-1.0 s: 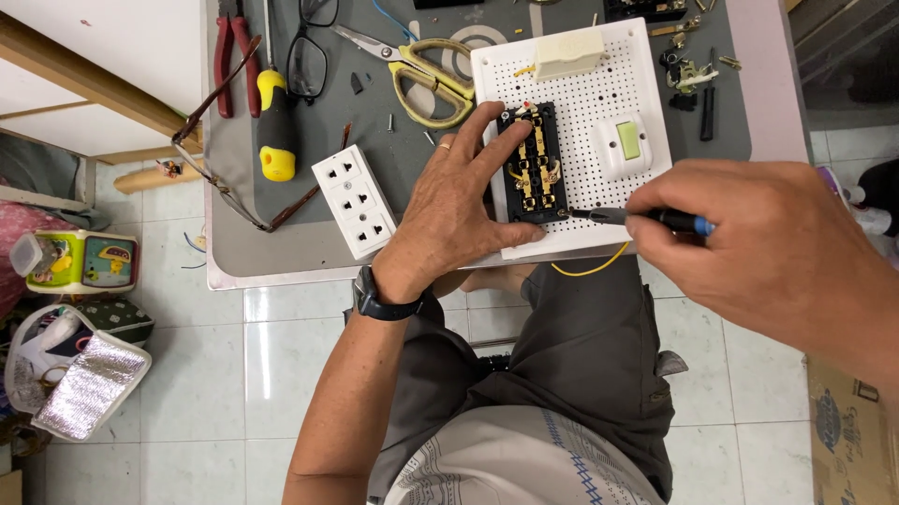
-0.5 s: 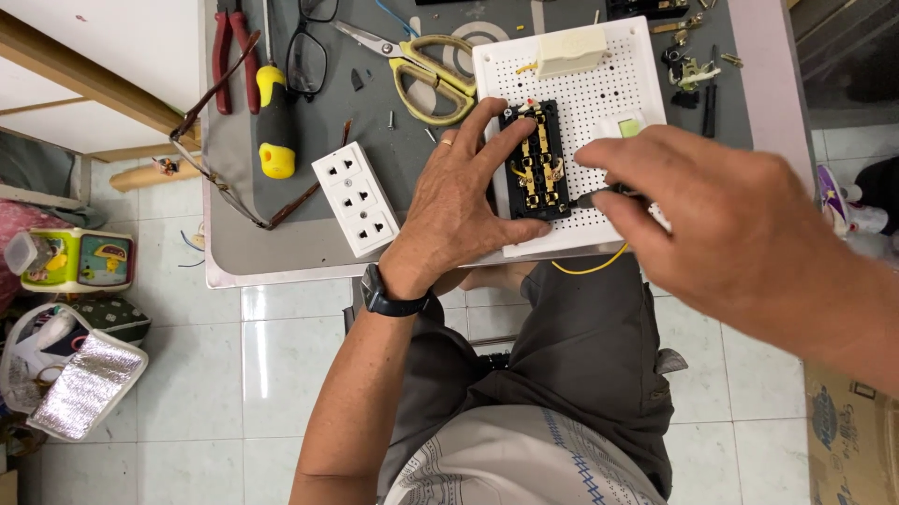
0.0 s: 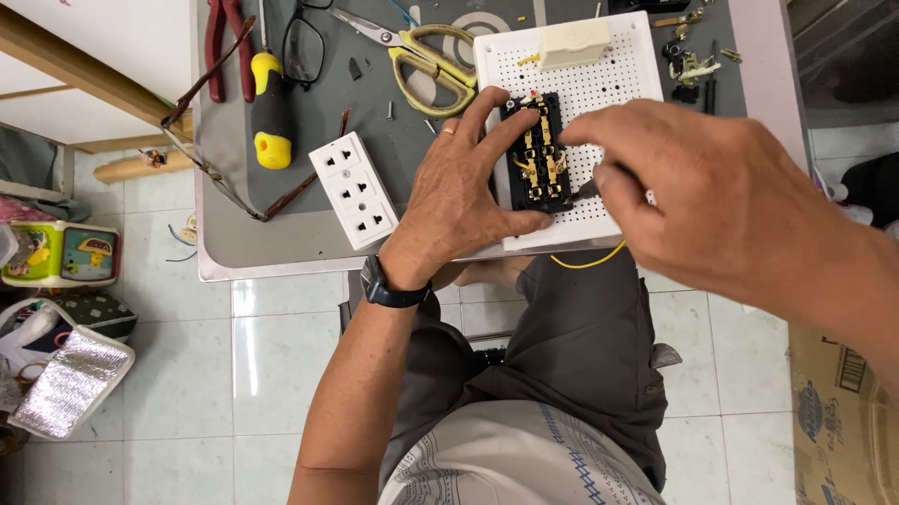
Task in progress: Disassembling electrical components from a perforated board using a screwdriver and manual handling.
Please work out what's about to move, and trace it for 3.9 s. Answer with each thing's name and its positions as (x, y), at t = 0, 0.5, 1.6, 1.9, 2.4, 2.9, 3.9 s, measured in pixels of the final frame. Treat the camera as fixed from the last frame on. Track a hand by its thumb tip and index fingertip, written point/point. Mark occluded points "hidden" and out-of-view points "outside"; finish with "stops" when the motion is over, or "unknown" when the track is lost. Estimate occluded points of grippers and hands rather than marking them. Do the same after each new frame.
black and blue screwdriver: (604, 184) (622, 183) (612, 174) (631, 168) (616, 187) (631, 182) (633, 195)
left hand: (547, 222)/(535, 114) (546, 216)/(536, 112) (547, 219)/(535, 114) (545, 219)/(535, 113) (543, 218)/(534, 115) (544, 221)/(534, 116) (548, 215)/(523, 90)
right hand: (620, 156)/(584, 130) (624, 176)/(595, 160) (581, 159)/(588, 134) (605, 150)/(598, 138) (592, 169)/(587, 157) (594, 169)/(609, 164) (606, 199)/(607, 160)

